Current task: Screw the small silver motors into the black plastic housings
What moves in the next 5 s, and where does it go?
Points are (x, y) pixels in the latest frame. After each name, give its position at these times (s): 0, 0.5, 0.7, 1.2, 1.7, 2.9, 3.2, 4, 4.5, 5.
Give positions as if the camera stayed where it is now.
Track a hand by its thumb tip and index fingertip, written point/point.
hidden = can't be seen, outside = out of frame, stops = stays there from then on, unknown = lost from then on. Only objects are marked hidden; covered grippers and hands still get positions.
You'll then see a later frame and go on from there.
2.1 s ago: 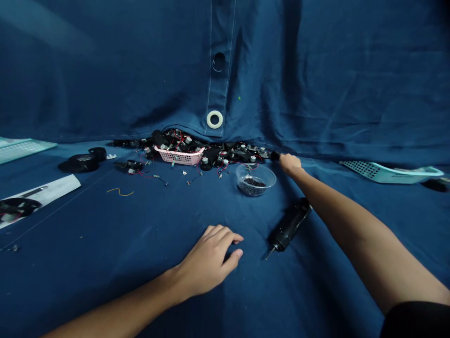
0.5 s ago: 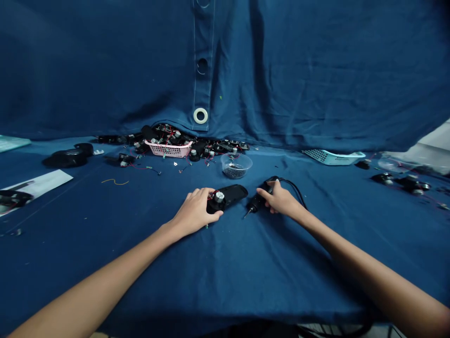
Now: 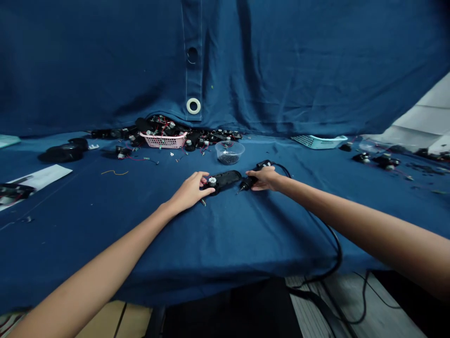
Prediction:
black plastic housing with silver motor: (223, 181) (226, 179) (244, 189) (253, 192) (255, 194) (253, 195) (256, 197) (259, 197) (264, 198) (264, 198)
black corded electric screwdriver: (260, 170) (266, 165) (280, 146) (272, 116) (261, 148) (266, 142) (270, 141) (279, 134) (272, 162) (263, 164)
thin metal screwdriver bit: (242, 185) (243, 175) (248, 163) (256, 175) (257, 191) (259, 191) (251, 193) (248, 192) (247, 191) (248, 176)
left hand: (213, 190)/(211, 177) (223, 191)/(218, 178) (231, 200)/(235, 183) (237, 205)/(242, 187) (238, 205)/(242, 187) (237, 206)/(240, 187) (239, 207)/(242, 189) (244, 206)/(243, 188) (246, 194)/(242, 194) (246, 181)/(246, 182)

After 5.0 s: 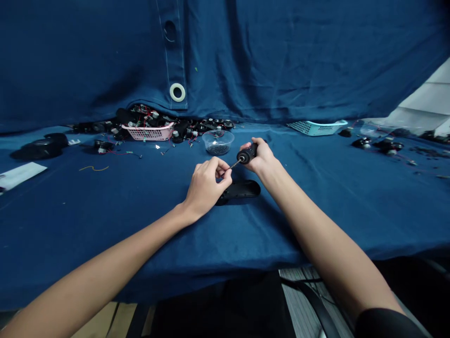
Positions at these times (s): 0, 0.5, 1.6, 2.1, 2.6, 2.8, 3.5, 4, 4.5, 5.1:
right hand: (250, 137)/(255, 141) (248, 140)/(253, 145) (245, 143)/(248, 148) stops

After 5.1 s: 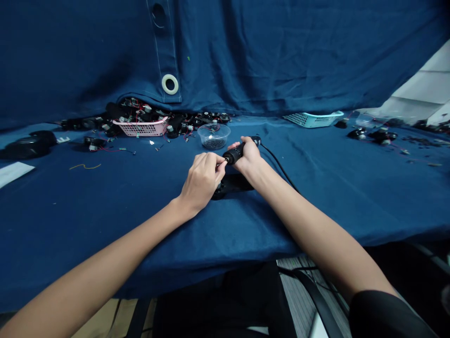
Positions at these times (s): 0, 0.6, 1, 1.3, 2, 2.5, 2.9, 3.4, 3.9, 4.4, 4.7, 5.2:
left hand: (224, 164)/(223, 167) (221, 167)/(224, 166) (227, 168)/(216, 177) (223, 165)/(219, 174) (225, 168)/(218, 175) (223, 166)/(217, 177) (223, 165)/(220, 175) (222, 166)/(218, 172) (224, 166)/(218, 167) (222, 164)/(218, 165) (220, 164)/(219, 167) (224, 164)/(218, 161)

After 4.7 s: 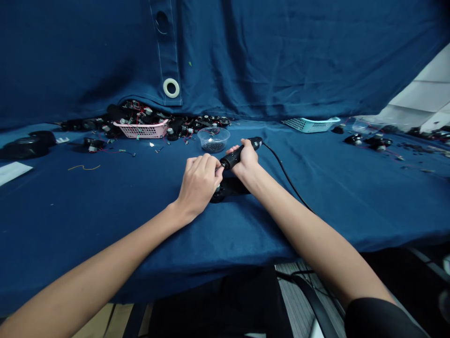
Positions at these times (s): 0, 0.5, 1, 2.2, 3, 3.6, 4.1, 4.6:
black plastic housing with silver motor: (232, 189) (232, 189) (232, 189) (232, 189) (232, 189) (229, 187) (226, 183) (225, 183)
black corded electric screwdriver: (240, 153) (240, 154) (240, 154) (240, 154) (240, 154) (246, 150) (254, 136) (252, 133)
thin metal screwdriver bit: (220, 167) (217, 169) (218, 168) (217, 168) (220, 167) (222, 167) (223, 174) (222, 177)
left hand: (220, 167)/(219, 170) (223, 168)/(217, 165) (220, 168)/(220, 165) (220, 168)/(216, 167) (221, 167)/(220, 169) (218, 195)/(221, 176) stops
right hand: (241, 140)/(242, 145) (240, 140)/(242, 145) (239, 142)/(241, 146) (240, 141)/(242, 145) (240, 141)/(242, 145) (246, 136)/(248, 141) (250, 124)/(251, 130) (244, 122)/(248, 130)

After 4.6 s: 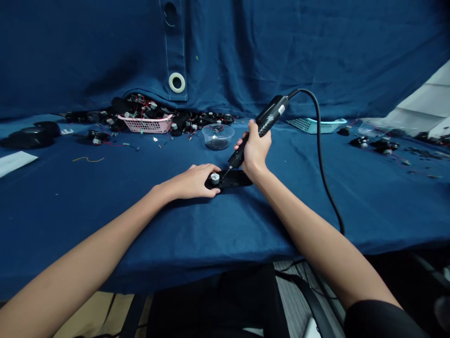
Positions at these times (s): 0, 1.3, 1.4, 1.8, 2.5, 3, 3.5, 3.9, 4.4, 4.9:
black corded electric screwdriver: (259, 131) (257, 132) (257, 133) (256, 132) (251, 116) (228, 114) stops
right hand: (252, 119)/(254, 127) (251, 119)/(253, 128) (251, 120)/(253, 128) (251, 120)/(252, 128) (235, 115)/(240, 123) (208, 125)/(219, 127) (210, 126)/(220, 126) (211, 126)/(221, 128) (214, 126)/(222, 122) (218, 123)/(240, 97)

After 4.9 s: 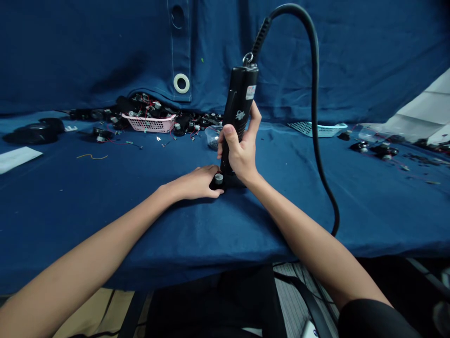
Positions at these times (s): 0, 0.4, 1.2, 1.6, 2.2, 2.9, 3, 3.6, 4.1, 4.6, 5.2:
right hand: (225, 125)/(247, 100) (223, 124)/(243, 96) (222, 125)/(228, 127) (222, 124)/(227, 126) (224, 125)/(228, 114) (234, 121)/(248, 91) (233, 122)/(245, 90) (219, 123)/(222, 124) (218, 125)/(224, 129) (218, 126)/(224, 128) (220, 126)/(224, 125)

